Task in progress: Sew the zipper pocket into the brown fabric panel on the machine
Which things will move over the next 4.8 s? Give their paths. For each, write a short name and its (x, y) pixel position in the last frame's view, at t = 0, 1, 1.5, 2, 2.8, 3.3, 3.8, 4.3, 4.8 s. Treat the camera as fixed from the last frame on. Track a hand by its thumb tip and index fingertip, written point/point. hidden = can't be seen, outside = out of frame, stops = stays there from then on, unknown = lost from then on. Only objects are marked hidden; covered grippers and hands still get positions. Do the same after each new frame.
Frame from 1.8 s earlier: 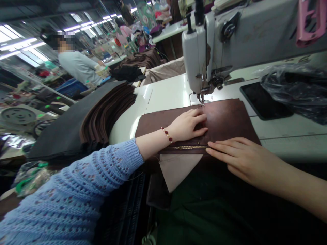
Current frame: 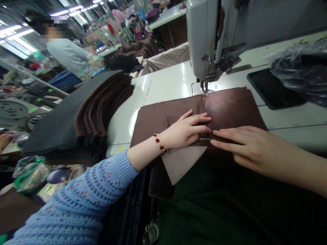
brown fabric panel with zipper pocket: (211, 129) (210, 131) (210, 129) (210, 127) (210, 121) (212, 123) (210, 123) (212, 123) (210, 126)
left hand: (197, 133)/(210, 133) (213, 129)/(209, 129) (209, 131)/(209, 110) (210, 129)/(209, 110) (205, 121)/(210, 120) (203, 130)/(211, 123) (210, 123)/(215, 113) (207, 126)/(214, 121) (203, 131)/(214, 126)
right hand: (234, 151)/(214, 144) (236, 148)/(212, 143) (238, 147)/(212, 143) (240, 142)/(214, 140) (237, 137)/(213, 134) (235, 137)/(212, 133) (236, 136)/(211, 134) stops

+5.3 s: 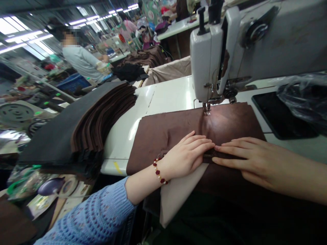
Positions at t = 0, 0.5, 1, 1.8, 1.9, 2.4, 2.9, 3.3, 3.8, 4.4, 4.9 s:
brown fabric panel with zipper pocket: (212, 151) (212, 150) (211, 147) (213, 148) (213, 148) (212, 150) (211, 151) (211, 149) (209, 141) (204, 130) (202, 124)
left hand: (202, 155)/(216, 147) (204, 151)/(212, 148) (208, 140)/(213, 131) (201, 147)/(215, 148) (201, 151)/(214, 148) (200, 152)/(213, 147) (200, 154)/(213, 148) (201, 154)/(213, 148) (199, 145)/(211, 139) (199, 131)/(208, 126) (196, 120)/(205, 118)
right hand: (242, 165)/(214, 160) (241, 165)/(215, 161) (241, 165)/(215, 160) (241, 164)/(215, 160) (241, 164)/(215, 160) (242, 164)/(215, 161) (243, 162)/(214, 160) (243, 160)/(214, 160) (237, 150)/(210, 149) (230, 139)/(207, 136) (225, 126)/(206, 124)

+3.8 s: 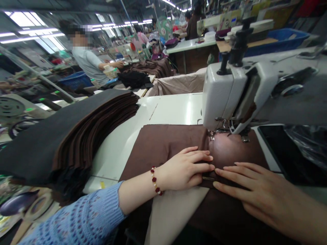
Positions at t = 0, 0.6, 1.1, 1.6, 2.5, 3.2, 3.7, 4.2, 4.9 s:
brown fabric panel with zipper pocket: (214, 174) (208, 158) (206, 149) (207, 151) (207, 154) (205, 152) (205, 153) (205, 151) (207, 147)
left hand: (202, 176)/(215, 169) (202, 157)/(212, 153) (199, 144)/(209, 143) (199, 150)/(210, 146) (199, 151)/(212, 148) (202, 149)/(212, 146) (202, 147)/(211, 144) (203, 146)/(211, 146) (202, 142)/(209, 142)
right hand: (246, 191)/(215, 185) (236, 172)/(211, 166) (231, 156)/(210, 151) (223, 156)/(209, 148) (228, 158)/(211, 150) (231, 151)/(211, 147) (231, 149)/(212, 144) (230, 148)/(210, 142) (230, 148)/(215, 142)

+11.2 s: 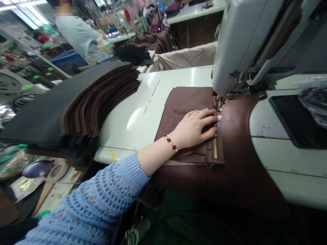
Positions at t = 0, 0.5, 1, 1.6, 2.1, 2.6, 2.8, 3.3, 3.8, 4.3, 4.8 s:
brown fabric panel with zipper pocket: (220, 146) (219, 149) (215, 151) (217, 154) (216, 148) (211, 149) (211, 150) (208, 145) (206, 146) (210, 146) (209, 151)
left hand: (216, 129)/(220, 119) (215, 129)/(220, 118) (194, 165)/(201, 144) (172, 146)/(177, 134) (168, 141)/(166, 145) (161, 150)/(167, 141) (162, 150)/(166, 144) (175, 147)/(178, 138) (169, 139)/(174, 139) (157, 140)/(166, 139) (162, 153)/(170, 145)

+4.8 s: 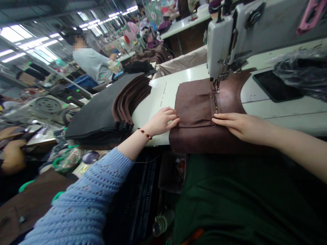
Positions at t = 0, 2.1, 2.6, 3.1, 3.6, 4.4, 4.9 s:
brown fabric panel with zipper pocket: (214, 116) (225, 118) (223, 121) (217, 111) (217, 114) stops
left hand: (181, 124)/(185, 121) (209, 128)/(222, 117) (209, 126)/(220, 116) (209, 131)/(220, 121) (212, 126)/(218, 121) (216, 126)/(219, 119) (216, 120)/(216, 119)

